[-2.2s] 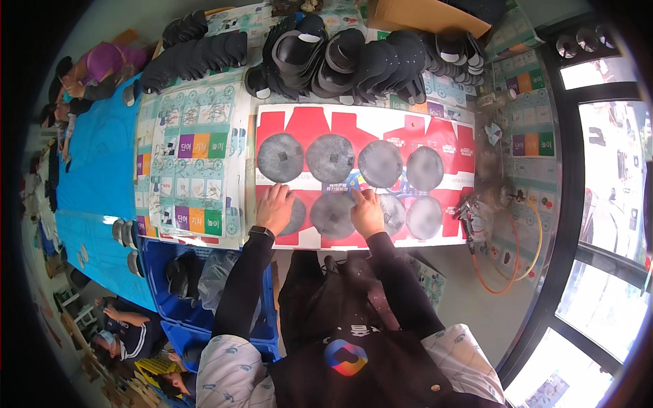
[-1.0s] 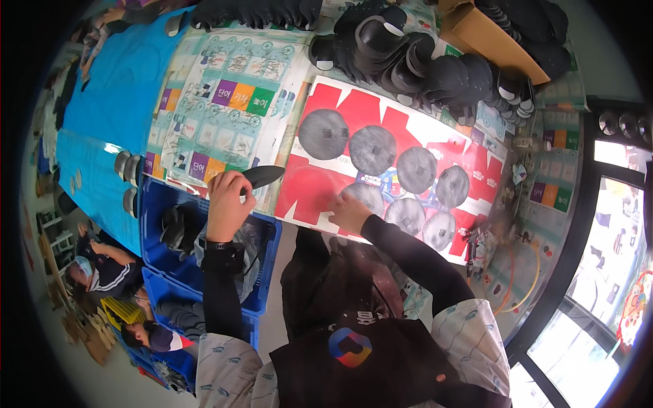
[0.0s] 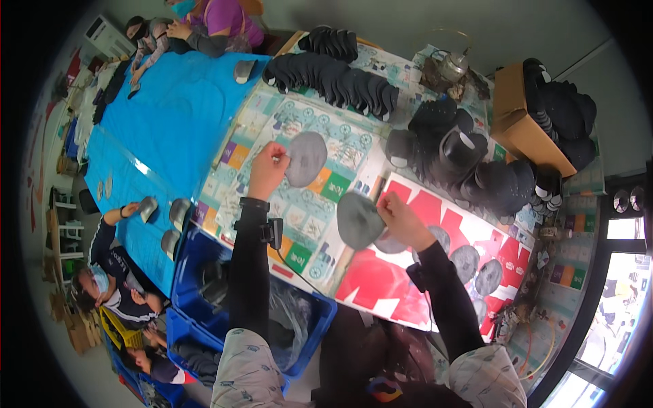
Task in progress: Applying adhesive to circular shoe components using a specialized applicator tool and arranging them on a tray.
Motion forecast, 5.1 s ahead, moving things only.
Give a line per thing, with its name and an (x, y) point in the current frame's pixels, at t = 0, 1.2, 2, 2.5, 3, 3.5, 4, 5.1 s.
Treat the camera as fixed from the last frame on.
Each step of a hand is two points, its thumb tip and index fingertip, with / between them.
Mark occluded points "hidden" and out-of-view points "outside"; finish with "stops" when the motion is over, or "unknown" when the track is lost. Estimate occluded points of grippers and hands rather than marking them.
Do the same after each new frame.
round gray fabric piece: (305, 159) (286, 130) stops
round gray fabric piece: (359, 219) (341, 146) stops
round gray fabric piece: (447, 307) (447, 307) (447, 307) (447, 307) (447, 307) (444, 308) (447, 307) (264, 161)
round gray fabric piece: (479, 310) (479, 310) (479, 310) (479, 310) (479, 310) (469, 316) (462, 310) (312, 180)
left hand: (288, 159)/(286, 154) (247, 185)/(239, 178) (449, 268)/(458, 256) (399, 298)/(398, 292) (438, 298)/(442, 283) (436, 289)/(436, 286) (442, 291)/(439, 289) (245, 174)/(239, 170)
right hand: (381, 208)/(384, 205) (427, 231)/(427, 226) (397, 337)/(391, 323) (443, 340)/(440, 334) (471, 332)/(475, 327) (475, 318)/(473, 319) (466, 312)/(467, 316) (335, 195)/(336, 195)

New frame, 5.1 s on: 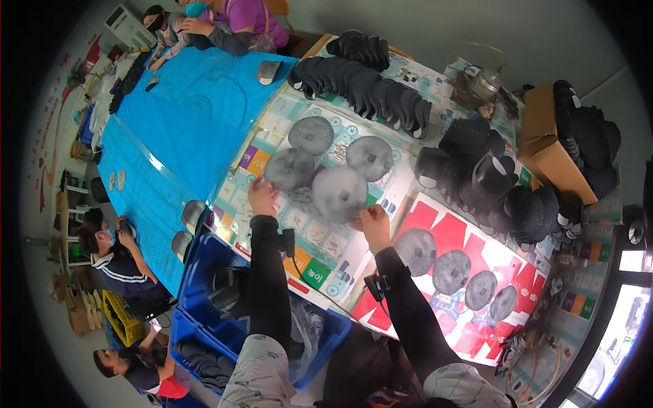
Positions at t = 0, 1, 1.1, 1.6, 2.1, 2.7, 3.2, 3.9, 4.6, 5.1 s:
round gray fabric piece: (339, 194) (346, 204) stops
round gray fabric piece: (481, 290) (481, 290) (481, 290) (481, 290) (474, 288) (493, 292) (524, 297) (525, 302) stops
left hand: (268, 181)/(262, 176) (310, 221)/(301, 208) (362, 242)/(359, 229) (451, 281)/(455, 272) (441, 256)/(443, 248) (457, 286)/(457, 275) (453, 281)/(452, 275) (449, 281)/(449, 274) (454, 281)/(462, 275) (432, 248)/(433, 244)
right hand: (361, 211)/(362, 211) (418, 292)/(420, 286) (453, 311)/(453, 307) (492, 283)/(490, 283) (484, 278)/(484, 281) (498, 293)/(496, 294) (519, 300)/(518, 301) (524, 303)/(522, 307) stops

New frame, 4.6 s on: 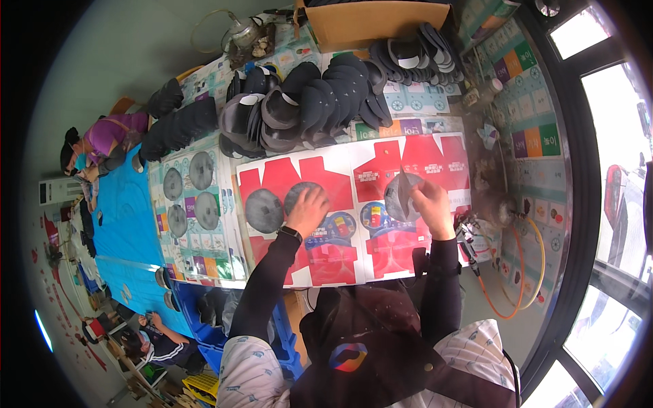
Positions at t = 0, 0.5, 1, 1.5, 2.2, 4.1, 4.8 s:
round gray fabric piece: (304, 202) (304, 202) (304, 202) (304, 202) (310, 203) (183, 255) (183, 255)
round gray fabric piece: (404, 193) (410, 192) (404, 188) (405, 186) (407, 185) (215, 256) (215, 256)
left hand: (321, 210)/(328, 200) (290, 193)/(288, 189) (292, 192)/(290, 191) (291, 192)/(289, 191) (297, 194)/(292, 193) (211, 265)/(207, 262) (263, 215)/(257, 209)

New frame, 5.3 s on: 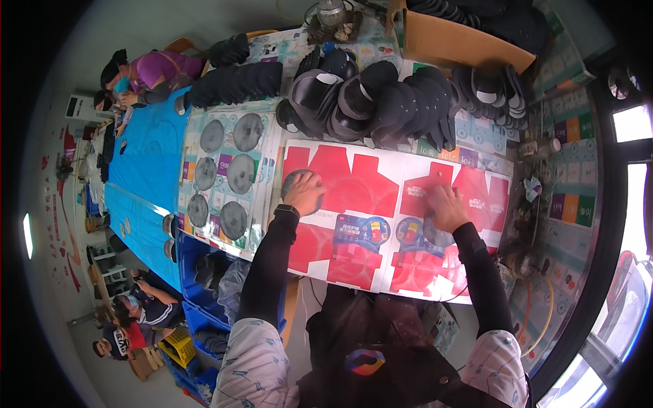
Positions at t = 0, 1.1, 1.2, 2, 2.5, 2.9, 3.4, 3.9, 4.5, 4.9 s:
round gray fabric piece: (212, 137) (212, 137) (212, 137) (212, 137) (212, 137) (212, 137) (184, 149) (132, 178) (127, 180) hidden
round gray fabric piece: (247, 133) (247, 133) (247, 133) (247, 133) (247, 133) (247, 133) (214, 141) (137, 145) (130, 150) hidden
round gray fabric piece: (205, 173) (205, 173) (205, 173) (205, 173) (205, 173) (205, 173) (188, 184) (145, 190) (138, 183) hidden
round gray fabric piece: (241, 173) (241, 173) (241, 173) (241, 173) (241, 173) (241, 173) (220, 177) (150, 152) (141, 147) hidden
round gray fabric piece: (301, 192) (205, 209) (206, 208) (207, 196) (206, 196) (206, 196) (195, 205) (153, 179) (146, 165) hidden
round gray fabric piece: (198, 210) (198, 210) (198, 210) (198, 210) (198, 210) (198, 210) (194, 222) (159, 208) (152, 186) hidden
round gray fabric piece: (234, 220) (234, 220) (234, 220) (234, 220) (234, 220) (234, 220) (226, 223) (174, 166) (157, 148) hidden
round gray fabric piece: (437, 202) (237, 160) (232, 160) (216, 158) (212, 158) (212, 158) (190, 170) (139, 166) (134, 164) hidden
train-print cardboard tray sheet: (225, 178) (225, 178) (225, 178) (225, 178) (225, 178) (225, 178) (217, 185) (167, 171) (135, 169) (135, 169)
black curved shoe piece with white patch: (289, 115) (289, 115) (289, 115) (289, 115) (289, 115) (289, 115) (289, 115) (289, 115) (289, 115) (287, 97)
left hand: (315, 195)/(325, 189) (204, 214)/(203, 206) (205, 212)/(204, 203) (211, 206)/(206, 203) (228, 235)/(229, 236) (219, 228)/(223, 233) (226, 240)/(227, 233) (185, 201)/(187, 195) (291, 150)/(286, 143) (290, 86)/(280, 84)
right hand: (437, 212)/(435, 204) (259, 154)/(260, 143) (251, 150)/(251, 139) (237, 151)/(236, 141) (281, 176)/(280, 172) (292, 181)/(293, 176) (314, 191)/(316, 186) (358, 200)/(358, 195) (437, 252)/(435, 248) (472, 308)/(473, 304)

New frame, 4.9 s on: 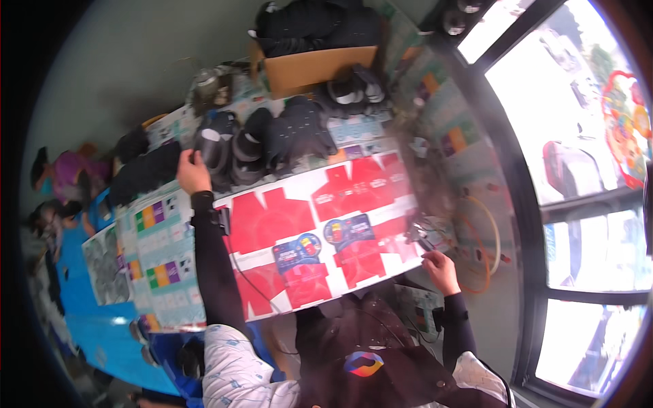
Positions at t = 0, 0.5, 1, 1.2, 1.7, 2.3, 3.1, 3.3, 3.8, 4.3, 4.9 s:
black curved shoe piece with white patch: (201, 163) (309, 244) (302, 255) (308, 267) (293, 296) (295, 285) (311, 255) (317, 253) (316, 252) (318, 246) (320, 247)
adhesive spray gun with hoses: (422, 238) (422, 238) (422, 238) (422, 238) (421, 235) (432, 230) (353, 259) (347, 258) (342, 257) (330, 247) (337, 250)
left hand: (201, 152)/(193, 153) (302, 260)/(287, 253) (302, 288)/(295, 284) (310, 294)/(304, 294) (291, 306)/(290, 303) (292, 292)/(288, 291) (303, 262)/(295, 258) (309, 260)/(300, 256) (307, 258)/(297, 254) (303, 250)/(298, 249) (304, 249)/(304, 250)
right hand: (426, 261)/(425, 259) (315, 252)/(310, 243) (311, 271)/(321, 265) (322, 283)/(329, 274) (412, 259)/(420, 243) (426, 242)/(433, 231) (364, 272)/(358, 261) (355, 270)/(352, 259) (349, 264)/(348, 255) (337, 252)/(335, 246) (342, 252)/(341, 247)

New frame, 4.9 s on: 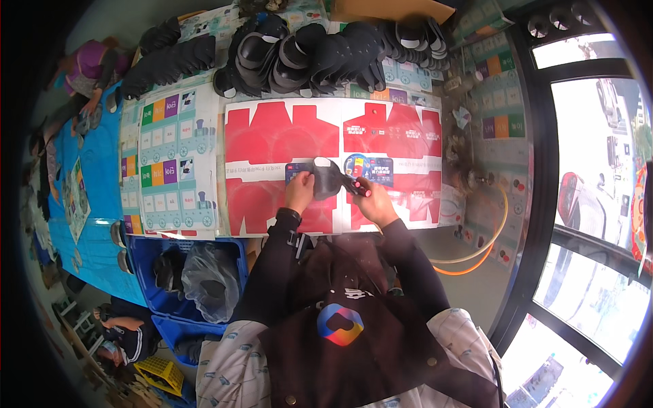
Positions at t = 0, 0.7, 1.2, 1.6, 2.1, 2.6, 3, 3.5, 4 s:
black curved shoe piece with white patch: (325, 177) (326, 177) (321, 178) (317, 179) (320, 178) (325, 178) (315, 179) stops
adhesive spray gun with hoses: (354, 185) (357, 190) (356, 200) (359, 192) (355, 207) (362, 201) (354, 190) (361, 178) (355, 183)
left hand: (311, 176)/(310, 177) (314, 175)/(311, 175) (308, 174)/(304, 173) (302, 176)/(299, 175) (308, 176)/(303, 174) (316, 175)/(308, 174) (299, 176)/(293, 175) (288, 168)/(295, 174) (279, 171)/(287, 177)
right hand: (355, 189)/(355, 183) (360, 198)/(359, 192) (361, 203)/(357, 200) (359, 197)/(357, 196) (354, 209)/(352, 205) (364, 206)/(364, 202) (351, 202)/(350, 193) (347, 188)/(345, 184) (341, 194)/(338, 190)

